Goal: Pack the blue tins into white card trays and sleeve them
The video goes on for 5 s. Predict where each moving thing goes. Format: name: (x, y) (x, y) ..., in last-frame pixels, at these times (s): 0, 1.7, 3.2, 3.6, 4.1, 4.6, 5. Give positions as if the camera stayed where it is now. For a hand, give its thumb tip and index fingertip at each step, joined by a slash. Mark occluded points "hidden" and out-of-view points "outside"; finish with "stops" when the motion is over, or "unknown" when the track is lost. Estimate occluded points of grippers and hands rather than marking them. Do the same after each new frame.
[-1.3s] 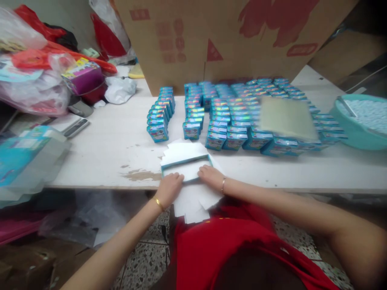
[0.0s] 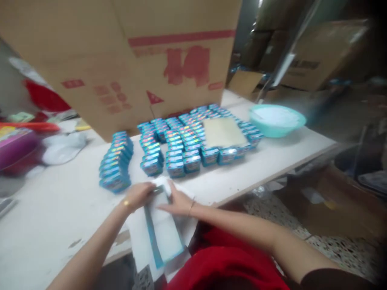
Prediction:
white and blue card tray: (163, 228) (223, 189) (222, 190) (220, 187) (219, 187) (220, 182) (225, 189)
bunch of blue tins: (192, 161) (214, 156) (222, 168) (218, 170) stops
bunch of blue tins: (175, 165) (175, 165) (175, 165) (178, 163) (184, 164) (225, 191) (230, 194)
left hand: (155, 191)/(154, 193) (220, 170)/(207, 135) (225, 179)/(229, 160) (182, 173)/(179, 146) (189, 172)/(184, 149) (226, 207)/(217, 166) (233, 202)/(230, 170)
right hand: (161, 206)/(168, 182) (234, 195)/(230, 174) (231, 191)/(228, 173) (229, 189)/(226, 175) (225, 190)/(226, 174) (234, 187)/(229, 176) (237, 187)/(233, 174)

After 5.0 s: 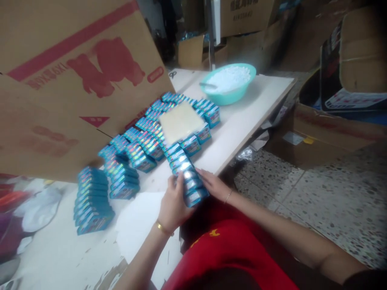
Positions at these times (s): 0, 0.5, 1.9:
white and blue card tray: (192, 188) (192, 183) (177, 167)
bunch of blue tins: (184, 172) (185, 170) (174, 161)
bunch of blue tins: (195, 193) (196, 189) (178, 170)
left hand: (195, 202)/(183, 172) (205, 199)/(195, 170) (161, 124)/(159, 126)
right hand: (203, 180)/(196, 169) (205, 185)/(195, 173) (161, 115)/(161, 119)

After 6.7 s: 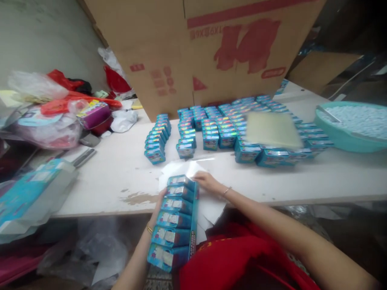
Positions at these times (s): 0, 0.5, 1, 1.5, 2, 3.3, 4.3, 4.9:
white and blue card tray: (175, 226) (181, 219) (187, 209) (184, 208) (184, 208) (184, 210) (183, 216) (173, 186)
bunch of blue tins: (180, 194) (186, 190) (189, 184) (186, 185) (186, 185) (185, 187) (179, 193) (166, 173)
bunch of blue tins: (171, 238) (179, 233) (186, 222) (182, 221) (182, 221) (184, 223) (185, 231) (180, 194)
clear plastic sleeve: (192, 168) (186, 167) (188, 166) (186, 164) (186, 160) (181, 169) (180, 199) (173, 184)
right hand: (194, 179)/(191, 182) (194, 175)/(189, 179) (203, 178)/(200, 178) (200, 170)/(200, 174) (198, 170)/(197, 175) (200, 181)/(201, 182) (198, 208)/(202, 213) (200, 197)/(204, 201)

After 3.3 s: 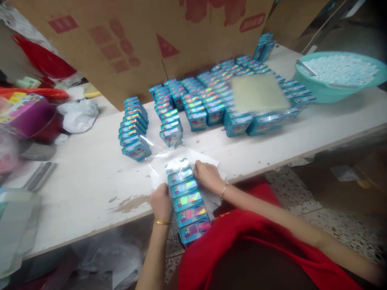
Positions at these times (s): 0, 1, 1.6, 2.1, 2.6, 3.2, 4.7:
white and blue card tray: (187, 203) (188, 208) (169, 181) (174, 176) (172, 173) (175, 170) (157, 241)
bunch of blue tins: (182, 179) (178, 187) (156, 171) (160, 166) (159, 165) (160, 163) (134, 260)
bunch of blue tins: (192, 217) (195, 223) (180, 188) (184, 182) (183, 179) (188, 172) (169, 208)
clear plastic sleeve: (172, 161) (183, 192) (169, 179) (174, 174) (172, 172) (177, 167) (155, 226)
left hand: (169, 189)/(169, 195) (172, 217)/(174, 223) (182, 213)/(182, 222) (192, 205)/(183, 204) (192, 195)/(183, 191) (142, 158)/(141, 161) outside
right hand: (197, 168)/(198, 169) (203, 197)/(207, 199) (202, 185)/(206, 188) (202, 185)/(193, 165) (198, 180)/(193, 177) (204, 171)/(203, 180) (161, 229)/(175, 220)

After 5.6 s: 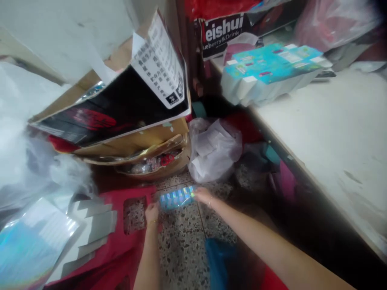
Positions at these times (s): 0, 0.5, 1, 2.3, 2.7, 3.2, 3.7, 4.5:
white and blue card tray: (177, 199) (173, 184) stops
bunch of blue tins: (169, 201) (168, 186) stops
bunch of blue tins: (186, 196) (179, 183) stops
clear plastic sleeve: (177, 198) (173, 184) stops
right hand: (192, 192)/(194, 196) (188, 200)/(189, 202) outside unknown

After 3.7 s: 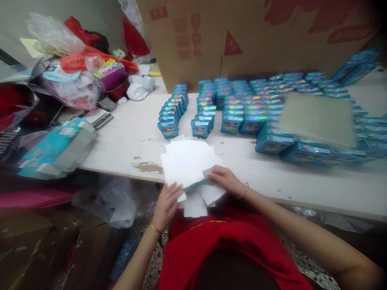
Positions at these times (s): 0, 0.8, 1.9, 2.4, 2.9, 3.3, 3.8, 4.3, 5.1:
white and blue card tray: (187, 165) (188, 163) (184, 162) (187, 159) (185, 160) (184, 160) (176, 168) (184, 161) (184, 165)
left hand: (179, 201)/(185, 193) (189, 186)/(189, 187) (177, 190)/(158, 173) (188, 183)/(180, 171) (187, 182)/(174, 169) (186, 182)/(173, 171) (178, 190)/(169, 168) (187, 166)/(185, 171) (184, 177)/(182, 179)
right hand: (209, 174)/(211, 180) (207, 181)/(201, 181) (202, 179)/(195, 176) (199, 188)/(190, 179) (201, 183)/(195, 179) (191, 185)/(193, 187) (202, 181)/(206, 184) (207, 157)/(200, 159) (203, 171)/(203, 173)

